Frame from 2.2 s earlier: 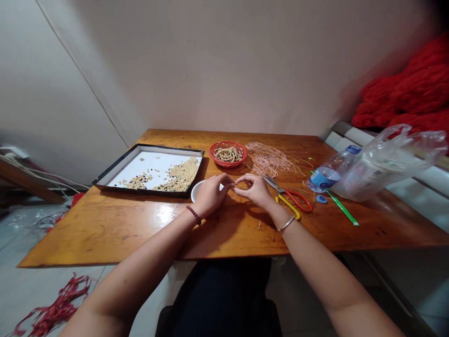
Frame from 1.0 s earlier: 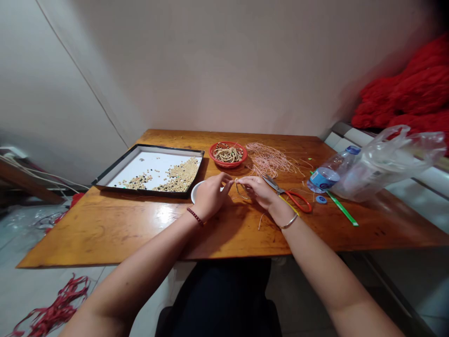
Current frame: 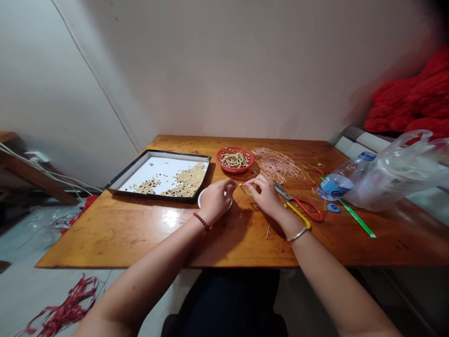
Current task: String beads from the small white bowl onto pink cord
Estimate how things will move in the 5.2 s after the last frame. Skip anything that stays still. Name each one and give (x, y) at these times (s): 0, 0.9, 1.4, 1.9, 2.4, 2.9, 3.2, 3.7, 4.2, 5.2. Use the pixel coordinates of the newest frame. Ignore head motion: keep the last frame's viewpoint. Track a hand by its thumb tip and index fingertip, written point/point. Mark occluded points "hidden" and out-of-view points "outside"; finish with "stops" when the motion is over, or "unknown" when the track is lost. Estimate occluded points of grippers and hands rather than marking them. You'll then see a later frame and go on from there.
beaded pink cord loop: (245, 188) (238, 199) (241, 198) (247, 199) (246, 199) (246, 198) (246, 200) (245, 199) (244, 200) (240, 202)
left hand: (235, 188)/(236, 189) (234, 189)/(240, 184) (238, 185)/(240, 183) (236, 185)/(239, 183) (239, 191)/(239, 189) (241, 192)/(240, 190) (240, 192)/(240, 191) (241, 189)/(239, 191) (243, 187)/(241, 190) (244, 191)/(243, 190)
right hand: (247, 185)/(244, 187) (243, 191)/(242, 198) (242, 193)/(243, 190) stops

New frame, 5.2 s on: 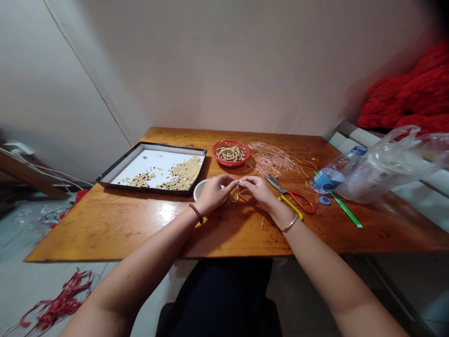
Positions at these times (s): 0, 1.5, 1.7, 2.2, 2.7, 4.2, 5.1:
beaded pink cord loop: (235, 195) (236, 192) (236, 192) (237, 190) (238, 189) (248, 182) (238, 195)
right hand: (238, 182)/(237, 184) (240, 177)/(239, 184) (241, 176)/(240, 183) (244, 174)/(241, 181) (247, 173)/(244, 181) (263, 166)/(259, 172) (254, 169)/(254, 179)

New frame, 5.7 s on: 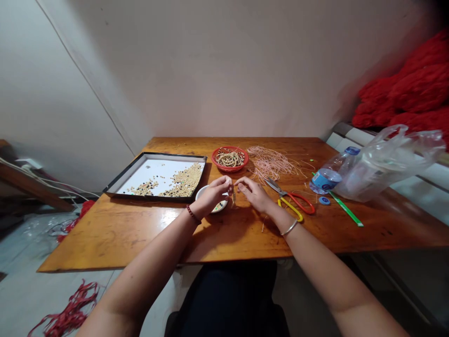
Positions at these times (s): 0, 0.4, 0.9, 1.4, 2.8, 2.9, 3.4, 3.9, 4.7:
beaded pink cord loop: (233, 193) (235, 195) (236, 197) (230, 205) (235, 188) (238, 190) (278, 216) (239, 139) hidden
left hand: (233, 183)/(230, 187) (237, 185)/(234, 190) (239, 187)/(236, 192) (239, 188)/(236, 192) (227, 178)/(228, 183) (229, 183)/(229, 185) (227, 187)/(227, 188) (230, 192)/(230, 192) (264, 238)/(262, 226)
right hand: (238, 186)/(236, 189) (244, 181)/(246, 189) (246, 181)/(251, 191) (242, 188)/(246, 197) (250, 187)/(250, 194) (256, 191)/(256, 198) (293, 194)/(293, 197) (244, 132)/(245, 134) (314, 225)/(302, 214)

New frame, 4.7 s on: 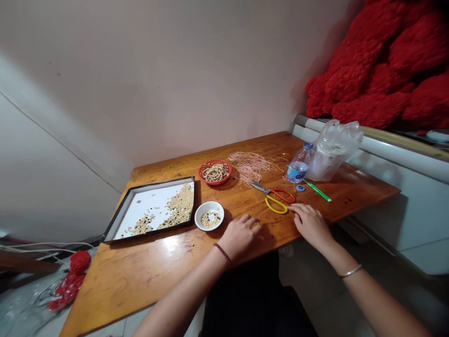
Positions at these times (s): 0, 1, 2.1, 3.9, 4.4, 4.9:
single pink cord: (262, 213) (262, 213) (218, 195) (219, 199) stops
left hand: (262, 238)/(258, 227) (239, 273)/(247, 259) (208, 216)/(206, 213) (263, 287)/(259, 284) (290, 279)/(286, 276) unknown
right hand: (297, 213)/(287, 207) (282, 218)/(276, 206) (218, 194)/(224, 201) (219, 200)/(218, 199) stops

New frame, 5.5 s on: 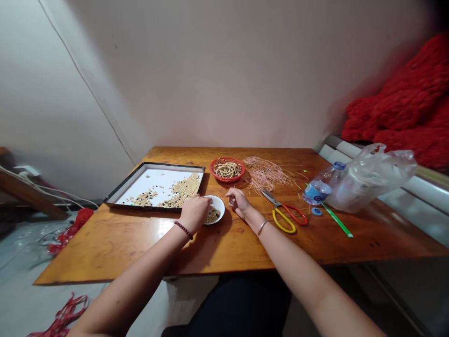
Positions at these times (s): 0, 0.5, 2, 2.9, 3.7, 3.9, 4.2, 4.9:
single pink cord: (226, 196) (219, 197) (217, 201) (221, 201) stops
left hand: (211, 204)/(208, 207) (213, 206)/(209, 210) (213, 196)/(208, 193) (218, 198)/(211, 192) (218, 202)/(216, 199) (218, 202)/(217, 201) (219, 198)/(216, 193) (221, 199)/(217, 192)
right hand: (228, 193)/(231, 196) (222, 199)/(224, 203) (221, 203)/(226, 204) (224, 200)/(230, 208) (222, 203)/(226, 211) (222, 203)/(226, 212) (223, 202)/(231, 211) (224, 202)/(232, 211)

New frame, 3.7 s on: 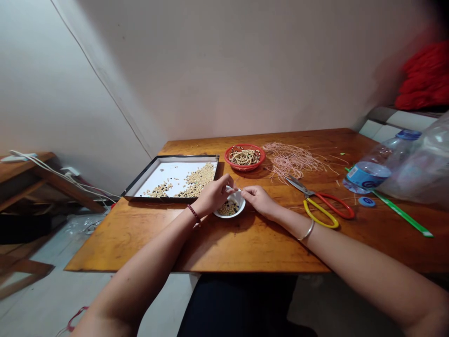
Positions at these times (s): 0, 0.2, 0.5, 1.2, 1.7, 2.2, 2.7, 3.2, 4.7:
single pink cord: (239, 190) (239, 191) (240, 189) (239, 189) (240, 192) (243, 192) (242, 190) (245, 184) (244, 184)
left hand: (234, 190)/(231, 187) (234, 191)/(233, 189) (235, 185)/(231, 180) (237, 186)/(233, 179) (239, 190)/(236, 188) (241, 196)/(240, 195) (234, 193)/(242, 192) (225, 186)/(224, 187) (231, 201)/(228, 200)
right hand: (238, 192)/(244, 201) (238, 192)/(244, 201) (240, 190)/(249, 200) (240, 190)/(250, 200) (239, 192)/(248, 202) (243, 189)/(249, 201) (244, 184)/(243, 199) (244, 184)/(253, 195) (243, 182)/(255, 192)

